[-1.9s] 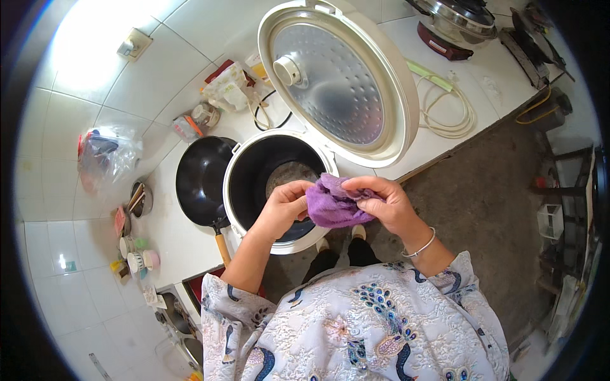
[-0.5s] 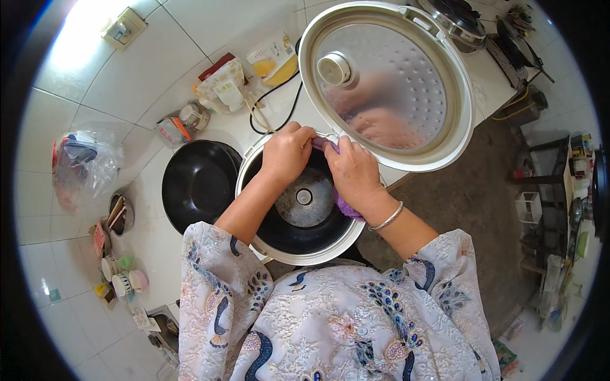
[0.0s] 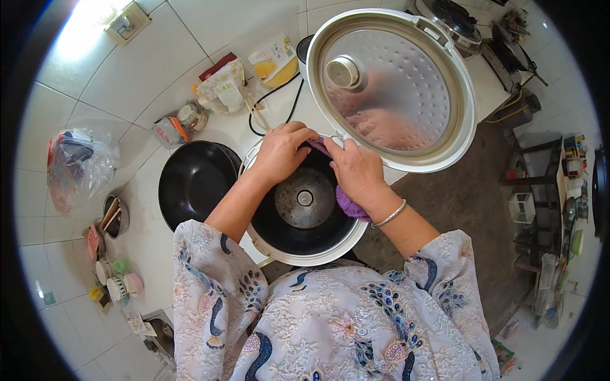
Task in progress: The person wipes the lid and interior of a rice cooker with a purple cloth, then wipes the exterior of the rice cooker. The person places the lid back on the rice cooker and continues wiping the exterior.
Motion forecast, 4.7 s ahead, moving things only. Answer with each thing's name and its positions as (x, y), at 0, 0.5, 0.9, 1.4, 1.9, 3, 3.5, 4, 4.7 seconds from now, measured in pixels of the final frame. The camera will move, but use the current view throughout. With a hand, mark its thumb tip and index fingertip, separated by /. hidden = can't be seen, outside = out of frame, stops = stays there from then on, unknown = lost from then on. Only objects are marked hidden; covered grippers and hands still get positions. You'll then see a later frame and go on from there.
left hand: (307, 148)/(315, 137) (309, 150)/(316, 139) (314, 145)/(317, 138) (306, 142)/(309, 136) (307, 145)/(309, 136) (304, 135)/(299, 133) (306, 138)/(302, 137) (300, 136)/(295, 132) (266, 150)/(269, 138)
right hand: (337, 158)/(331, 146) (339, 157)/(333, 147) (340, 155)/(334, 148) (331, 153)/(325, 148) (337, 156)/(337, 153) (328, 151)/(328, 148) (328, 154)/(328, 151) (343, 160)/(344, 156) (342, 157)/(342, 153)

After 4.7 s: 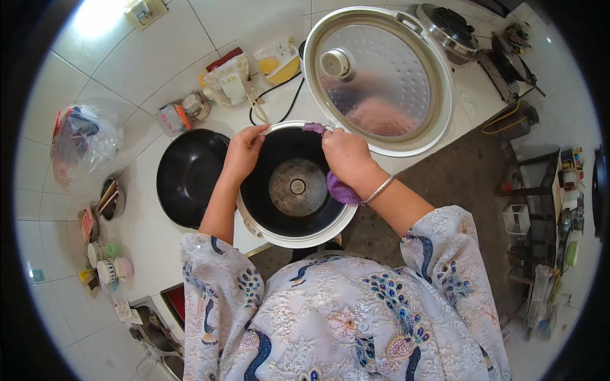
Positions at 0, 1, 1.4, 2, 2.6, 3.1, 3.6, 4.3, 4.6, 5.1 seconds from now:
purple cloth: (340, 188) (421, 228) (408, 215) (349, 143) (333, 148) (377, 208) (347, 158) (350, 195) (296, 235) (315, 271)
left hand: (263, 138)/(267, 127) (259, 135)/(261, 122) (371, 212)/(374, 194) (321, 132)/(322, 111) (334, 180)/(339, 170) (337, 217)/(356, 199) (253, 179)/(258, 157) (247, 193)/(251, 178) (236, 191)/(238, 170) (232, 232)/(231, 219)
right hand: (334, 147)/(335, 144) (416, 198)/(411, 195) (435, 190)/(422, 191) (406, 194)/(410, 187) (365, 191)/(361, 169) (381, 218)/(381, 196) (353, 176)/(348, 155) (357, 215)/(351, 202) (298, 247)/(295, 239) (312, 265)/(310, 255)

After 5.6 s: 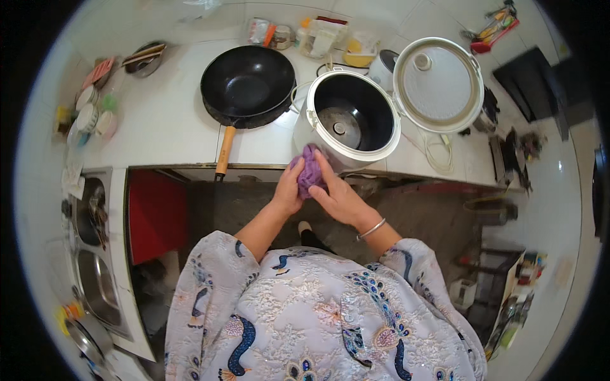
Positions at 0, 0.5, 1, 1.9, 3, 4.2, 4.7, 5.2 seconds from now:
purple cloth: (308, 172) (317, 150) (310, 140) (294, 143) (281, 144) (377, 167) (380, 120) (358, 136)
white hinged rice cooker lid: (437, 86) (437, 86) (437, 86) (403, 73) (360, 113) stops
left hand: (302, 162)/(313, 159) (323, 155)/(314, 141) (326, 147)/(317, 137) (289, 131)/(288, 124) (275, 125)/(274, 125) (369, 164)/(364, 149) (324, 115)/(322, 99) (323, 116)/(323, 103)
right hand: (313, 189)/(320, 153) (349, 150)/(350, 147) (345, 156)/(356, 154) (416, 112)/(434, 90) (365, 163)/(364, 139) (380, 176)/(385, 140) (368, 134)/(371, 123) (345, 163)/(345, 148)

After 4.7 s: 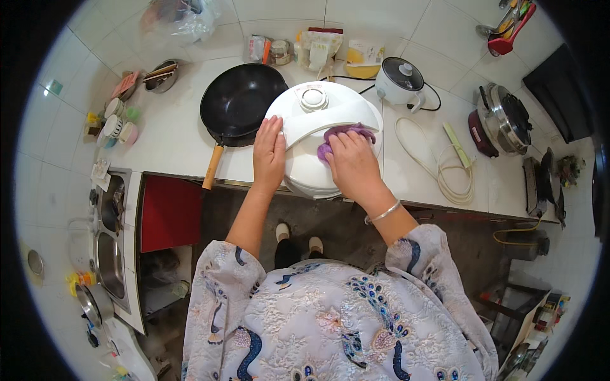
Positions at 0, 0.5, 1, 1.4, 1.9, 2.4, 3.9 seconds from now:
purple cloth: (343, 139) (304, 159) (326, 152) (320, 151) (326, 151) (401, 126) (267, 90)
left hand: (280, 137)/(280, 120) (279, 138)/(281, 124) (281, 140)/(283, 125) (282, 140)/(283, 125) (278, 143)/(281, 126) (285, 149)/(286, 131) (274, 94)/(270, 79)
right hand: (328, 156)/(333, 143) (289, 188)/(287, 173) (300, 170)/(296, 164) (318, 160)/(315, 152) (313, 172)/(317, 150) (397, 121)/(405, 112) (306, 132)/(313, 120)

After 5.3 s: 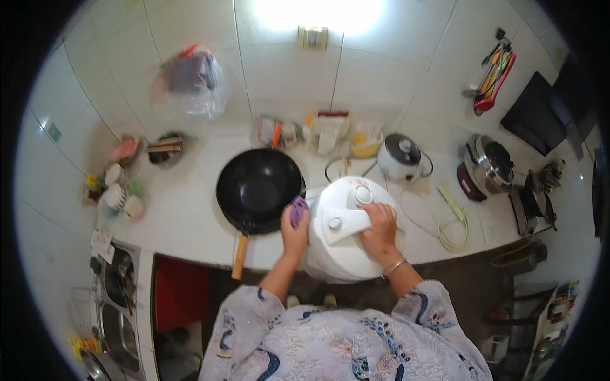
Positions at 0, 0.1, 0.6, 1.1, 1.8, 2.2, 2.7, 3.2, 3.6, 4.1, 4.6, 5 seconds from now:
purple cloth: (298, 211) (313, 213) (352, 203) (362, 214) (394, 214) (357, 207) (350, 196) (337, 193) (347, 190) (328, 205) (378, 207) (370, 191)
white rice cooker: (349, 231) (356, 228) (376, 224) (383, 229) (382, 235) (374, 238) (357, 239) (364, 240) (366, 241) (361, 238) stops
white hinged rice cooker lid: (357, 226) (370, 219) (403, 220) (417, 228) (419, 231) (407, 236) (387, 232) (406, 234) (406, 236) (403, 231) (399, 238) (393, 237)
left hand: (306, 212)/(299, 204) (320, 218)/(312, 208) (364, 216)/(364, 202) (375, 230)/(378, 215) (414, 224)/(412, 214) (379, 215)/(375, 204) (370, 202)/(368, 193) (345, 199)/(342, 194) (355, 196)/(355, 192) (339, 217)/(337, 203) (393, 212)/(386, 204) (379, 199)/(379, 187)
right hand: (365, 221)/(364, 210) (379, 215)/(380, 207) (410, 213)/(412, 206) (423, 220)/(425, 218) (424, 227)/(425, 228) (412, 230)/(415, 229) (396, 228)/(400, 220) (408, 229)/(413, 226) (409, 229)/(414, 229) (404, 224)/(408, 223) (404, 233)/(407, 231) (403, 235)/(406, 231)

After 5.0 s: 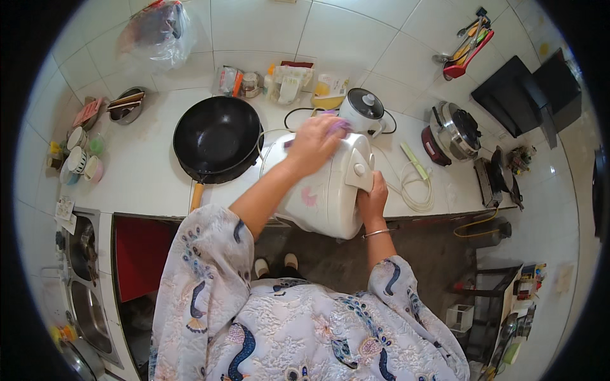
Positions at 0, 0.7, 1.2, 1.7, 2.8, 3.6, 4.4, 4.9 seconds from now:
purple cloth: (329, 131) (337, 157) (308, 133) (285, 194) (314, 190) (274, 149) (281, 183) (293, 146)
white rice cooker: (318, 185) (316, 184) (321, 184) (320, 177) (324, 180) (325, 167) (321, 171) (333, 172)
white hinged rice cooker lid: (353, 185) (355, 185) (353, 182) (359, 176) (365, 179) (353, 167) (349, 168) (363, 167)
left hand: (337, 140)/(338, 128) (355, 162)/(356, 141) (314, 129)/(312, 121) (297, 207)/(297, 184) (338, 198)/(343, 179) (276, 155)/(273, 142) (297, 186)/(286, 165) (298, 144)/(297, 131)
right hand: (364, 183)/(366, 178) (361, 177)/(363, 172) (363, 176)/(366, 174) (365, 169)/(371, 168) (371, 173)/(374, 172) (362, 160)/(366, 153) (357, 161)/(360, 151) (372, 163)/(373, 156)

